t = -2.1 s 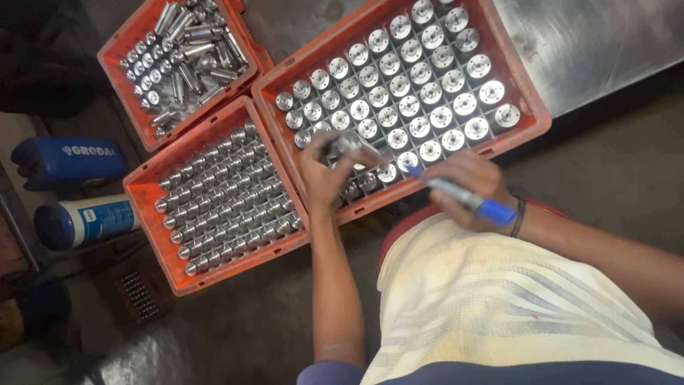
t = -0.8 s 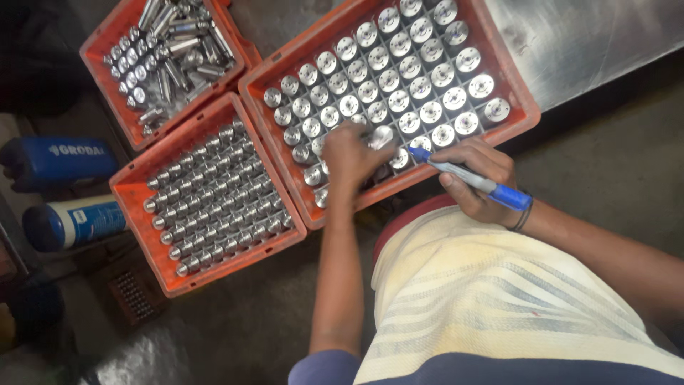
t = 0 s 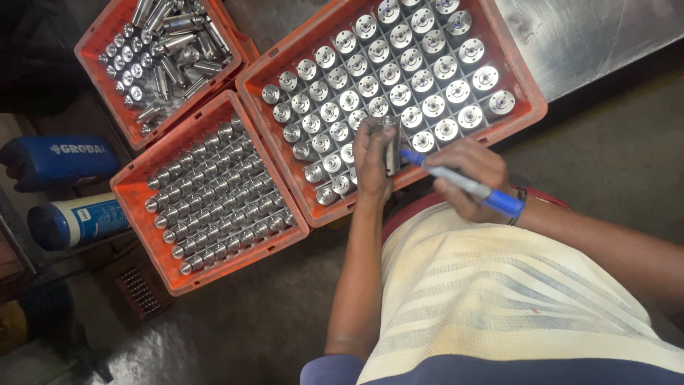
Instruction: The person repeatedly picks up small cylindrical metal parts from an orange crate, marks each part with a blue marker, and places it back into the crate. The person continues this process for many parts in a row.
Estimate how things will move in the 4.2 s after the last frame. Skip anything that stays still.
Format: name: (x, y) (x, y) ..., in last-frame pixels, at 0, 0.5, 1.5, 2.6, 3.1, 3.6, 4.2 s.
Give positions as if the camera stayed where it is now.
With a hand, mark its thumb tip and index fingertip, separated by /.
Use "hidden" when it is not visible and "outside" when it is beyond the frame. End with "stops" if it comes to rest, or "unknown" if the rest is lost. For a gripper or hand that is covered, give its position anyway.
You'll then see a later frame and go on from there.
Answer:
blue marker: (462, 183) (494, 165) (484, 184) (487, 194) (508, 184) (526, 177) (501, 189)
cylindrical metal part: (391, 149) (393, 127) hidden hidden hidden hidden hidden
cylindrical metal part: (411, 117) (411, 117) (411, 139) hidden hidden hidden hidden
cylindrical metal part: (433, 106) (433, 106) (433, 106) (424, 113) (432, 129) (435, 109) hidden
cylindrical metal part: (446, 129) (446, 129) (446, 129) (446, 129) (446, 129) (446, 129) (429, 138)
left hand: (386, 128)/(385, 114) (424, 127)/(396, 118) (409, 119)/(410, 115) (406, 85)/(436, 86) (435, 105)/(439, 97) (449, 120)/(427, 116) (413, 97)/(447, 100)
right hand: (431, 184)/(428, 172) (466, 159)/(463, 144) (448, 185)/(447, 173) (466, 180)/(467, 166) (478, 178)/(476, 159) (495, 168)/(495, 151) (474, 181)/(473, 167)

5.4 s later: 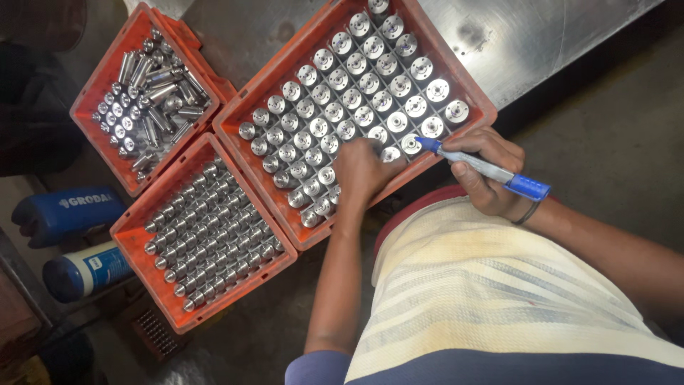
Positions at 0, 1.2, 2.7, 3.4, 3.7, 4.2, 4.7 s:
blue marker: (482, 167) (460, 174) (442, 188) (406, 199) (400, 213) (412, 192) (393, 219)
cylindrical metal part: hidden hidden (352, 185) (347, 171) (342, 179) (350, 175) (350, 175)
cylindrical metal part: hidden hidden hidden hidden hidden (332, 197) (306, 190)
left hand: (400, 165)/(375, 163) (373, 147)/(376, 145) (345, 168)/(350, 159) (325, 160)/(346, 151) (330, 160)/(334, 151) (325, 184)/(327, 177) (291, 184)/(307, 167)
right hand: (456, 161)/(451, 148) (432, 171)/(428, 158) (416, 186)/(410, 172) (385, 203)/(376, 193) (382, 215)/(374, 203) (388, 192)/(383, 177) (374, 217)/(365, 208)

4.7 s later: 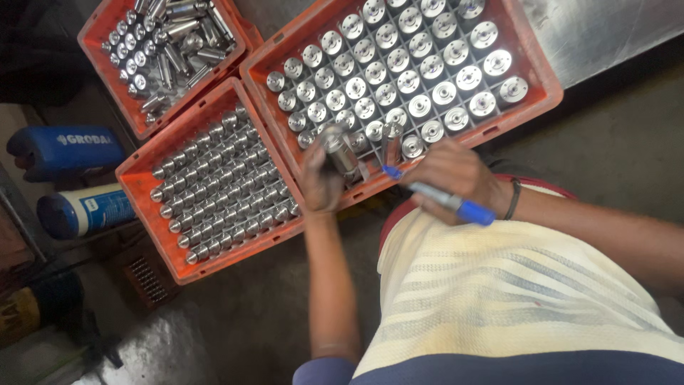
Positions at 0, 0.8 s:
cylindrical metal part: (341, 153) (357, 152)
left hand: (327, 144)/(344, 128) (369, 144)/(364, 142)

